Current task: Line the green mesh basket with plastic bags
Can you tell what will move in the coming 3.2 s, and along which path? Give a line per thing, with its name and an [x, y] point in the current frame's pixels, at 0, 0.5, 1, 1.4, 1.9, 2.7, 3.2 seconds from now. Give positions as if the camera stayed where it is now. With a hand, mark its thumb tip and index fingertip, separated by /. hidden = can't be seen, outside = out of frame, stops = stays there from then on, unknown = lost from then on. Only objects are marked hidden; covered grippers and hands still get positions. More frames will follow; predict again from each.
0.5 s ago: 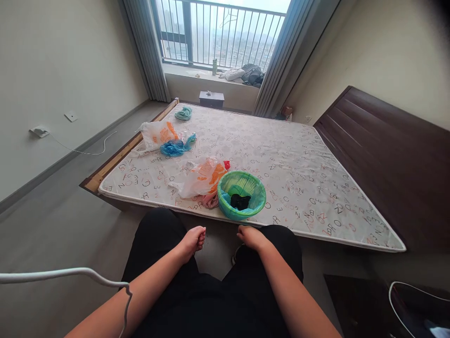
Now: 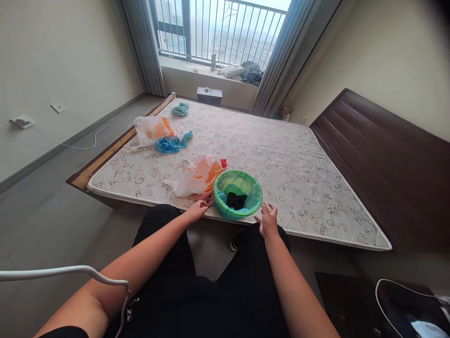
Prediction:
green mesh basket: [238, 194] [236, 197] [234, 196] [234, 194] [234, 197] [218, 211] [217, 212]
crumpled black plastic bag: [236, 201] [236, 201] [236, 201] [236, 201] [236, 201] [224, 203] [228, 206]
translucent blue liner bag: [236, 208] [233, 211] [224, 207] [219, 204] [216, 202] [216, 220] [217, 223]
left hand: [209, 209]/[208, 207] [217, 204]/[214, 202] [209, 203]/[207, 203] [203, 196]/[203, 197] [195, 190]/[193, 190] [202, 205]/[201, 205] [200, 203]/[199, 205]
right hand: [263, 203]/[268, 205] [252, 209]/[256, 201] [249, 207]/[253, 202] [249, 206]/[253, 201] [250, 207]/[252, 202] [238, 208]/[237, 213] [241, 202]/[240, 201]

